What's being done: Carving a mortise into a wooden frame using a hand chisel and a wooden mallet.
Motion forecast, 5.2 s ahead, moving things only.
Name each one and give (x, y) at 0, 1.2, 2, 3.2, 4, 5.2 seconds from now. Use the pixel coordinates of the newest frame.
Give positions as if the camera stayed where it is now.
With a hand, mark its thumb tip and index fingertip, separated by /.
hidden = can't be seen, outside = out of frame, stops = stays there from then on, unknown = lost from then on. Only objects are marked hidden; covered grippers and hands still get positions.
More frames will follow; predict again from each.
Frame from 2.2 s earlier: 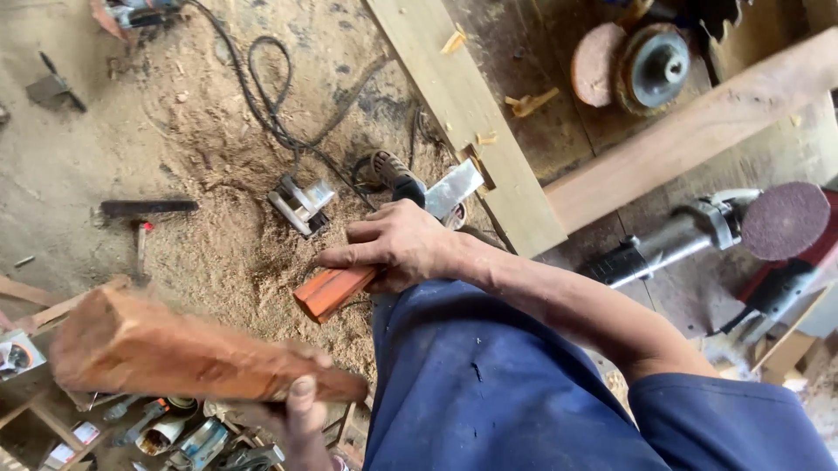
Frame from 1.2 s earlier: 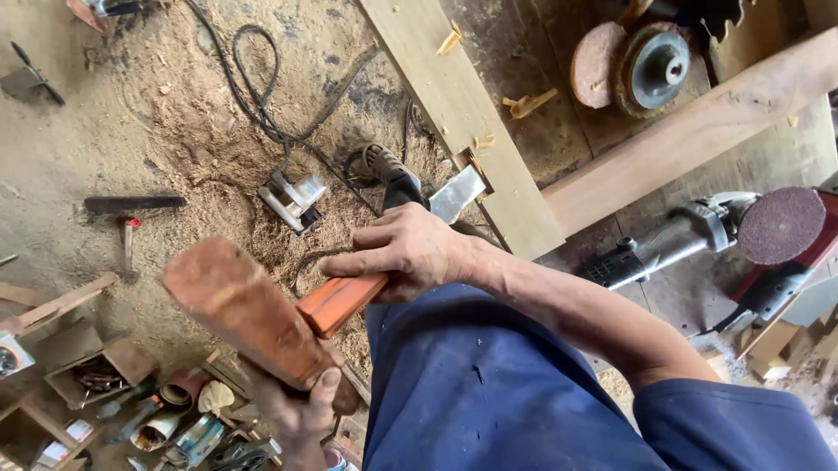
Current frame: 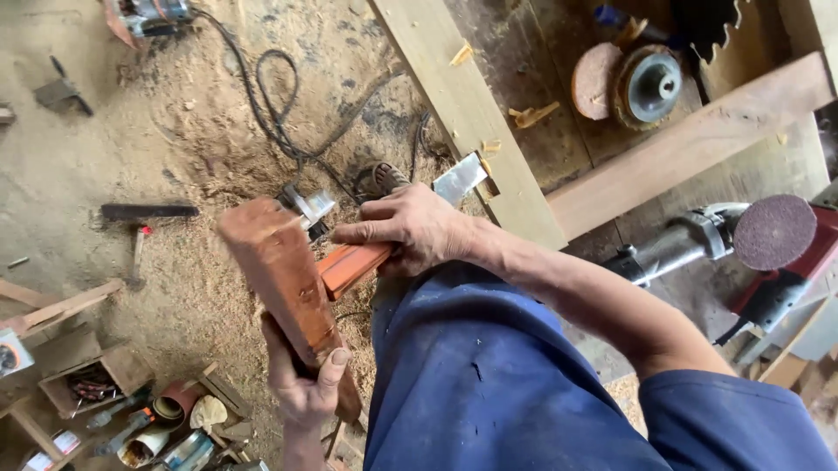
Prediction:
reddish wooden mallet: (291, 298) (277, 308) (184, 383) (499, 176) (346, 131) (453, 87)
wide chisel with red-orange handle: (397, 229) (418, 231) (467, 202) hidden (543, 125) (674, 77)
left hand: (341, 356)/(266, 317) (339, 349)/(250, 299) (372, 289)/(339, 286) (440, 309)/(420, 254) (341, 255)/(269, 163) (383, 202)/(371, 82)
right hand: (380, 266)/(334, 233) (381, 264)/(367, 231) (436, 248)/(415, 201) (490, 177)/(524, 193) (547, 108)/(539, 93) (645, 25)/(691, 37)

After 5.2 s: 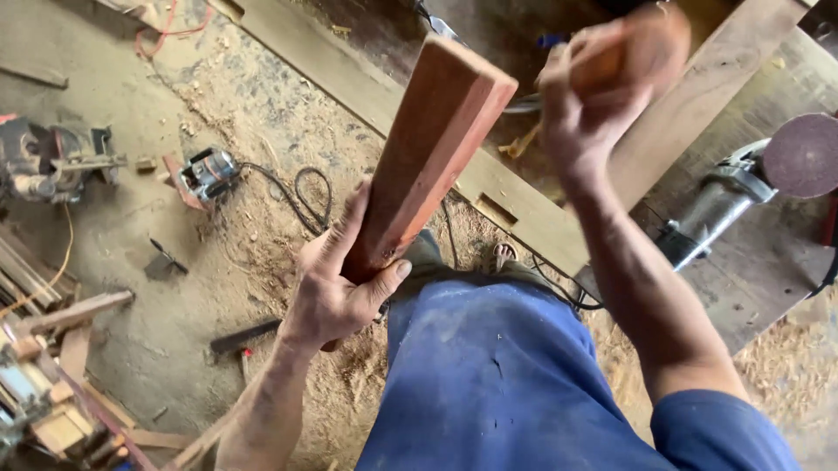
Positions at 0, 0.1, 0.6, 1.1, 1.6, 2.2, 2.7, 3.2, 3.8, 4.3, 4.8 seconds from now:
reddish wooden mallet: (422, 167) (384, 164) (332, 124) (385, 46) (374, 39) stops
wide chisel with red-orange handle: (596, 85) (575, 52) (514, 113) (517, 102) stops
brass hinge: hidden outside outside outside outside (531, 287) (465, 246) (490, 225) (493, 224) stops
left hand: (402, 273)/(358, 193) (371, 255)/(325, 178) (317, 143)/(341, 102) (361, 52)/(400, 35) (431, 169)/(462, 159) (426, 270)/(444, 285) (471, 231)/(485, 236) (466, 195)/(485, 201) (468, 200)/(489, 205) (491, 204)/(528, 187) (490, 206)/(540, 182)
right hand: (551, 60)/(591, 54) (533, 40)/(556, 55) (475, 106)/(477, 67) (468, 19)/(484, 2) outside (513, 292)/(540, 293) (456, 240)/(464, 251) (492, 214)/(477, 219) (491, 217)/(470, 214) (497, 210)/(478, 211) (478, 215)/(470, 216)

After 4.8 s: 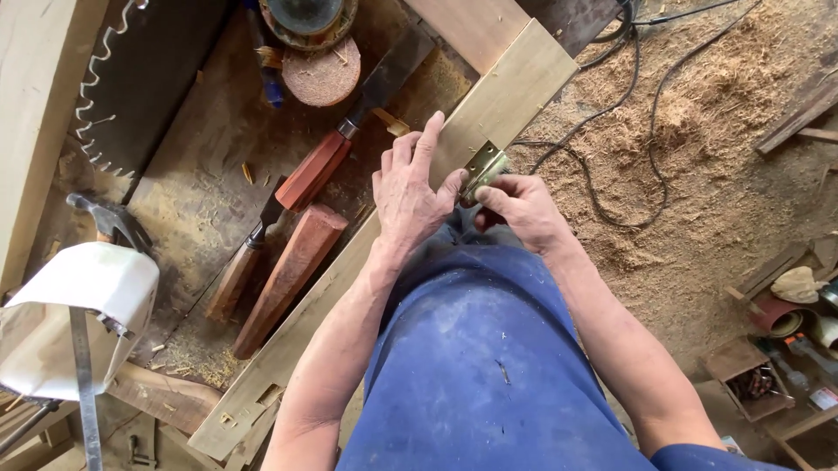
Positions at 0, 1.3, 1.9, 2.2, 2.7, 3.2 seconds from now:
brass hinge: (482, 171) (481, 168) (481, 163) (467, 162) (471, 166) (476, 177)
left hand: (464, 177)/(439, 116) (468, 198)/(466, 171) (472, 195)/(471, 178) (463, 193)/(464, 177) (471, 191)/(469, 175) (477, 190)/(472, 177)
right hand: (474, 193)/(474, 199) (484, 162)/(481, 190) (481, 170)/(478, 186) (483, 161)/(466, 183) (491, 144)/(483, 161) (492, 164)/(500, 172)

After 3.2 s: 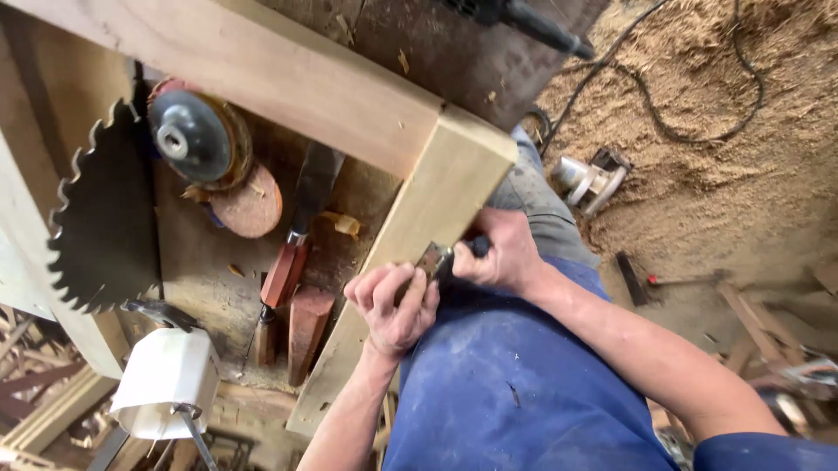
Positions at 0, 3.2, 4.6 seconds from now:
narrow chisel with tan handle: (266, 330) (266, 330) (256, 313)
brass hinge: (436, 262) (498, 292) (341, 227)
left hand: (436, 282)/(427, 273) outside (281, 327)/(258, 327)
right hand: (449, 248)/(466, 242) (496, 291)/(499, 303) (367, 311)/(361, 307)

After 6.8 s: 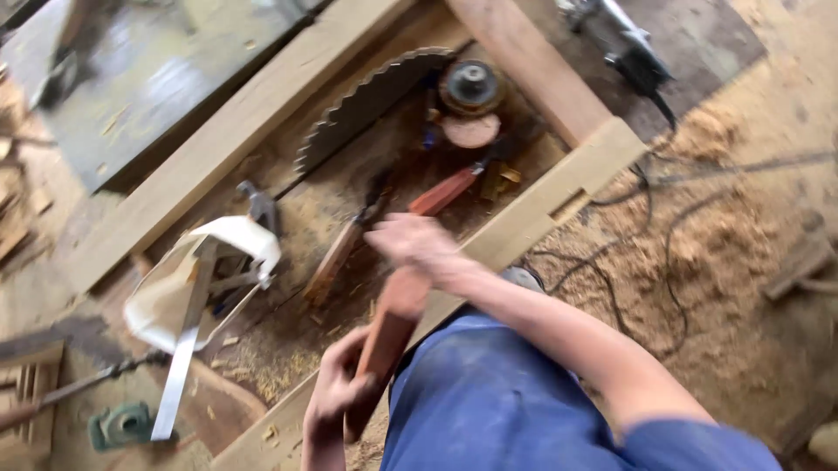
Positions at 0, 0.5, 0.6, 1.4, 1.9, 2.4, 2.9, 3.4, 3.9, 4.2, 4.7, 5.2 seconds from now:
reddish wooden mallet: (386, 343) (329, 412) (334, 410) (369, 334) (395, 344) (372, 349) (399, 347) (398, 354) (394, 340) (366, 367) (409, 368) (658, 423)
narrow chisel with tan handle: (346, 243) (331, 258) (368, 271) (486, 276) (495, 277) (494, 281) (494, 281) (500, 281) (504, 270) (499, 273) (560, 320) (654, 292)
left hand: (374, 378)/(387, 326) (345, 449)/(349, 404) (348, 438)/(352, 388) (411, 343)/(362, 324) (424, 357)/(395, 342) (425, 367)/(399, 347) (440, 361)/(401, 347) (426, 383)/(408, 356) (441, 358)/(408, 348) (418, 376)/(389, 359) (466, 372)/(419, 365) (697, 395)/(652, 408)
right hand: (386, 249)/(370, 238) (315, 258)/(303, 258) (361, 269)/(337, 259) (487, 294)/(455, 264) (495, 294)/(463, 267) (504, 294)/(469, 266) (498, 297)/(467, 271) (501, 295)/(471, 276) (499, 273)/(479, 262) (494, 280)/(472, 264) (574, 331)/(536, 334) (661, 317)/(654, 327)

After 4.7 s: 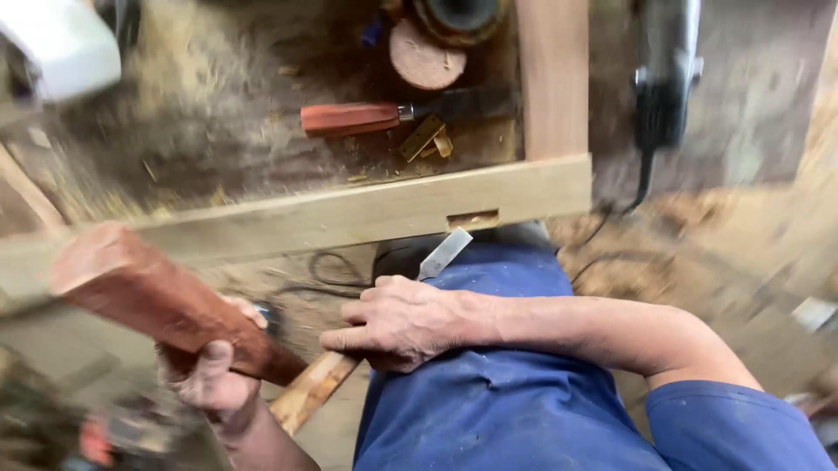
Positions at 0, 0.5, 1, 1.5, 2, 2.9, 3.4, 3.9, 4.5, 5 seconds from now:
reddish wooden mallet: (168, 304) (388, 460) (429, 463) (462, 466) outside outside outside (504, 450) outside outside
narrow chisel with tan handle: (371, 334) (481, 354) (497, 346) (501, 350) (503, 363) (500, 366) (500, 363) (488, 343) (482, 364) (473, 349)
left hand: (224, 342)/(184, 305) (426, 466)/(398, 443) (461, 468)/(420, 451) outside/(465, 459) outside outside outside (557, 458)/(522, 464) outside/(483, 470) outside
right hand: (372, 353)/(330, 339) (468, 376)/(453, 383) (486, 362)/(470, 374) (485, 364)/(473, 383) (490, 380)/(472, 391) (490, 388)/(471, 390) (491, 380)/(470, 387) (485, 372)/(467, 375) (477, 366)/(438, 355) (465, 353)/(425, 332)

